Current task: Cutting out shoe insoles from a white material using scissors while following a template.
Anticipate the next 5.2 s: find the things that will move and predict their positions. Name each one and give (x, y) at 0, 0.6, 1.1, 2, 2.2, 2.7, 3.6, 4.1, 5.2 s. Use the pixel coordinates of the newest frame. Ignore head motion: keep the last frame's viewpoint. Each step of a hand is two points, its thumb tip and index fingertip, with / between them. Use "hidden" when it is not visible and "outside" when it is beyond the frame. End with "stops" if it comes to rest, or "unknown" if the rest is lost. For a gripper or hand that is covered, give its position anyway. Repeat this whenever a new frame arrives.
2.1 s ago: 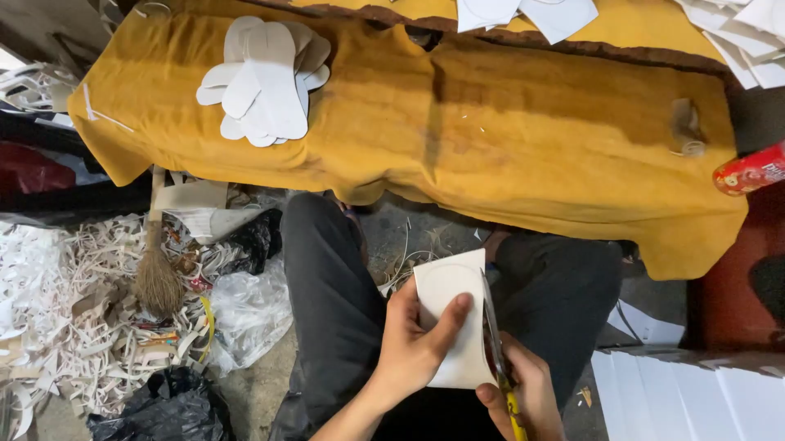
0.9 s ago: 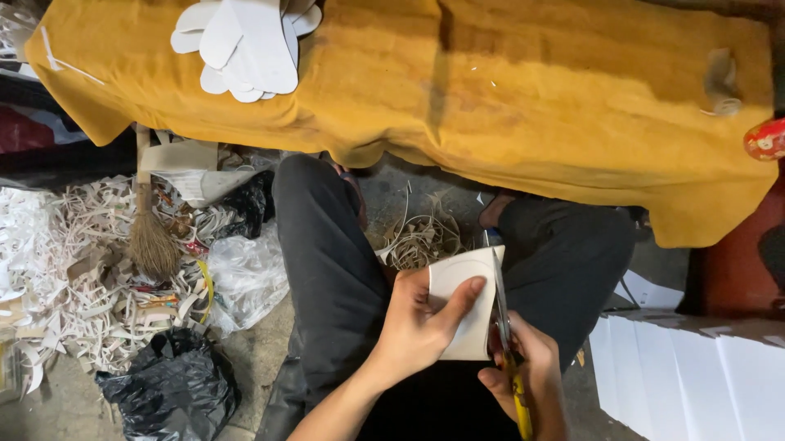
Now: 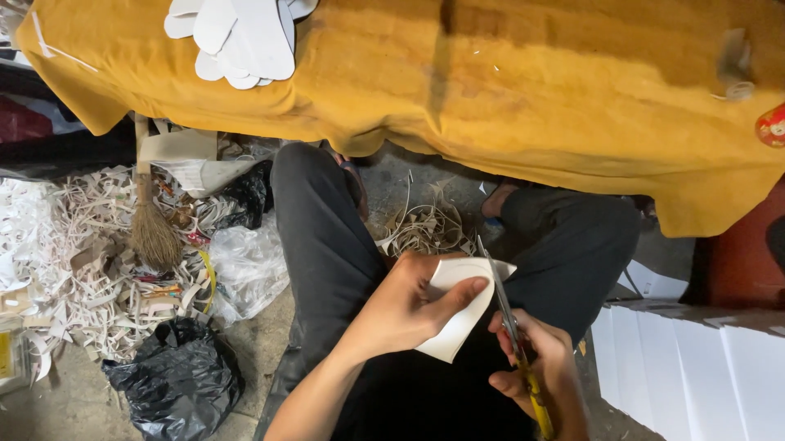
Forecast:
scissors with yellow and red handles: (516, 343) (524, 346) (520, 344) (516, 341) (519, 339) (488, 330) (494, 338) (502, 332) (511, 337)
white insole piece: (459, 309) (444, 324) (442, 322) (433, 323) (436, 296) (418, 272) (406, 283) (404, 281) (412, 230)
left hand: (485, 280)/(449, 306) (487, 283)/(425, 299) (486, 276)/(420, 294) (484, 285)/(425, 290) (423, 272)/(455, 279) (459, 291)/(469, 315) (474, 260)/(470, 314) (481, 272)/(457, 324) (481, 264)/(471, 308)
right hand: (490, 375)/(491, 334) (494, 382)/(503, 343) (513, 392)/(494, 334) (489, 375)/(497, 335) (496, 374)/(493, 331) (470, 368)/(461, 328) (473, 370)/(474, 341) (477, 369)/(480, 335) (480, 371)/(491, 334)

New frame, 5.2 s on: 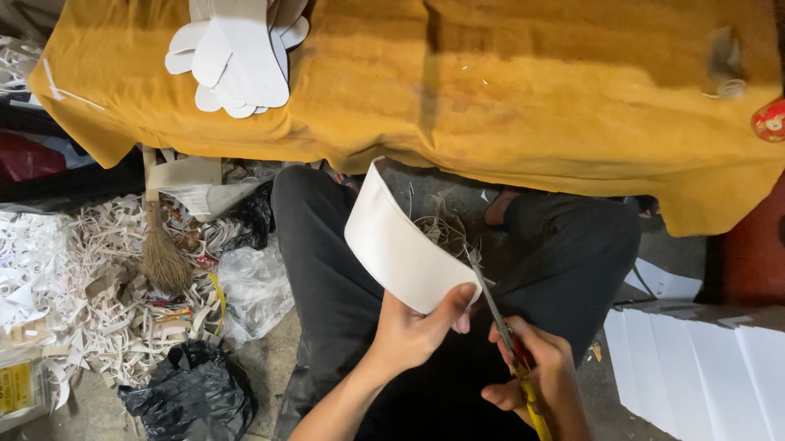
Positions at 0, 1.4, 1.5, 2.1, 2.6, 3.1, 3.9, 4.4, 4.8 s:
scissors with yellow and red handles: (512, 350) (504, 348) (503, 349) (497, 353) (498, 358) (498, 361) (498, 351) (501, 342) (500, 348)
white insole piece: (402, 251) (432, 248) (431, 241) (423, 233) (420, 199) (426, 219) (446, 236) (458, 251) (458, 257)
left hand: (471, 281)/(465, 325) (476, 283)/(472, 319) (459, 281)/(467, 306) (451, 275)/(449, 277) (443, 253)/(437, 232) (445, 264)/(438, 240) (461, 281)/(453, 247) (468, 294)/(467, 255) (475, 301)/(473, 272)
right hand: (481, 386)/(493, 347) (482, 387)/(485, 352) (479, 381)/(485, 355) (469, 381)/(477, 353) (480, 391)/(490, 369) (467, 381)/(479, 360) (479, 384)/(470, 350) (486, 397)/(481, 365) (490, 340)/(483, 363)

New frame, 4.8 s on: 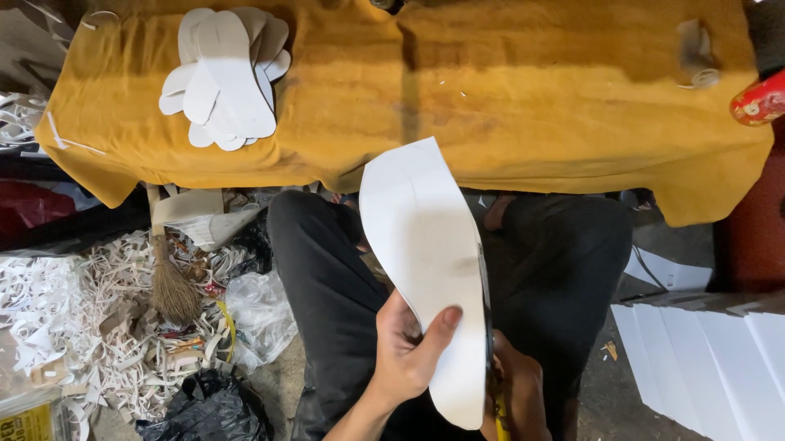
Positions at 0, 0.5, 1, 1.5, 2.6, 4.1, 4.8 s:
scissors with yellow and red handles: (492, 355) (495, 312) (498, 338) (506, 344) (505, 357) (505, 356) (513, 355)
white insole piece: (433, 269) (441, 281) (440, 290) (446, 296) (435, 285) (435, 299) (439, 310)
left hand: (451, 311)/(450, 283) (451, 273)/(445, 295) (445, 268)/(438, 300) (453, 283)/(455, 295) (442, 278)/(439, 302) (446, 283)/(406, 324) (450, 292)/(429, 324)
right hand: (481, 347)/(477, 371) (491, 370)/(485, 362) (496, 367)/(487, 360) (503, 326)/(506, 366) (479, 383)/(490, 366) (475, 386)/(493, 370) (478, 385)/(491, 343)

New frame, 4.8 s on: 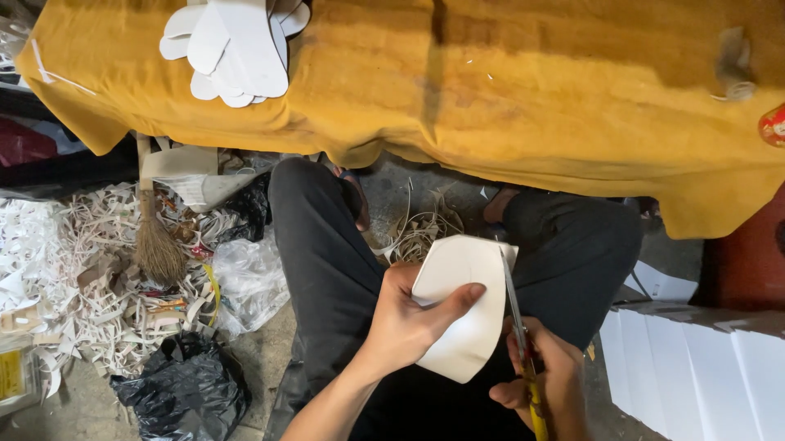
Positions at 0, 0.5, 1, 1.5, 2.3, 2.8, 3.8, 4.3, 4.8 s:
scissors with yellow and red handles: (525, 355) (530, 349) (535, 351) (543, 348) (523, 297) (502, 317) (494, 335) (488, 335) (496, 331)
white insole piece: (464, 304) (462, 300) (460, 321) (460, 330) (447, 297) (406, 285) (394, 295) (396, 287) (407, 286)
left hand: (478, 286)/(452, 318) (475, 279)/(453, 309) (484, 291)/(447, 321) (492, 299)/(443, 325) (425, 319)/(436, 285) (459, 289)/(452, 287) (467, 279)/(455, 330) (466, 272)/(472, 335) (479, 272)/(479, 328)
right hand: (490, 383)/(500, 339) (494, 382)/(511, 345) (494, 385)/(516, 341) (494, 383)/(523, 331) (493, 295)/(498, 314) (470, 322)/(465, 325) (481, 374)/(459, 322) (477, 380)/(455, 330) (489, 372)/(467, 334)

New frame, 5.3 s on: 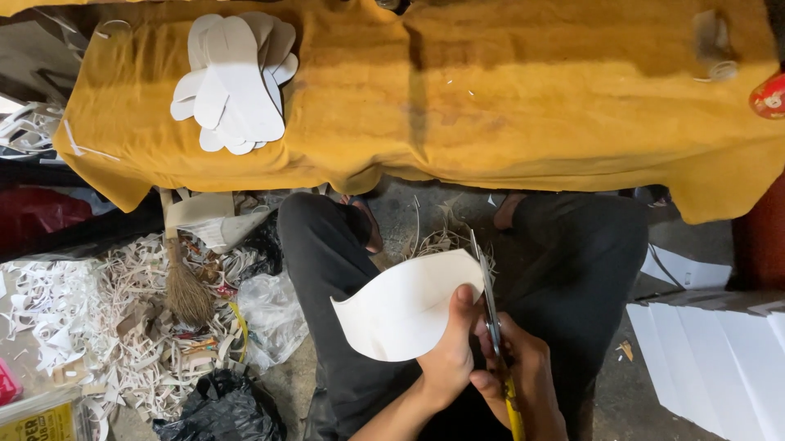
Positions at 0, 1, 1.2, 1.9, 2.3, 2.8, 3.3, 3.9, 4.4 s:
scissors with yellow and red handles: (495, 339) (501, 342) (504, 343) (511, 349) (510, 352) (514, 350) (519, 353) (522, 351) (529, 324)
white insole piece: (405, 306) (391, 310) (400, 306) (404, 288) (397, 275) (401, 267) (402, 258) (409, 254) (436, 265)
left hand: (467, 284)/(488, 351) (470, 289)/(483, 341) (466, 289)/(476, 322) (469, 294)/(470, 317) (463, 290)/(466, 315) (471, 295)/(467, 319) (471, 303)/(471, 311) (474, 300)/(472, 312) (490, 326)/(496, 313)
right hand: (477, 375)/(470, 337) (481, 384)/(472, 336) (482, 380)/(483, 340) (487, 385)/(492, 346) (481, 388)/(495, 356) (484, 384)/(500, 355) (496, 394)/(500, 351) (491, 385)/(506, 357) (506, 323)/(500, 323)

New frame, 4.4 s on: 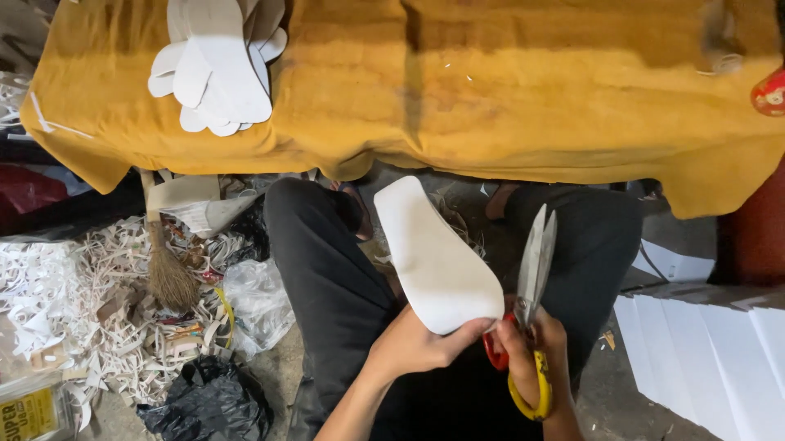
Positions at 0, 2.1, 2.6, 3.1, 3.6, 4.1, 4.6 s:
scissors with yellow and red handles: (524, 318) (442, 260) (433, 277) (424, 292) (528, 306) (481, 358) (486, 364)
white insole piece: (432, 260) hidden hidden hidden (201, 80) stops
white insole blank with traced outline: hidden outside outside outside (442, 296) (422, 337) (409, 370)
left hand: (486, 321)/(491, 308) outside outside outside (451, 332)/(458, 310) (422, 313)/(423, 309) (401, 333)/(409, 323)
right hand: (500, 317)/(493, 316) outside unknown

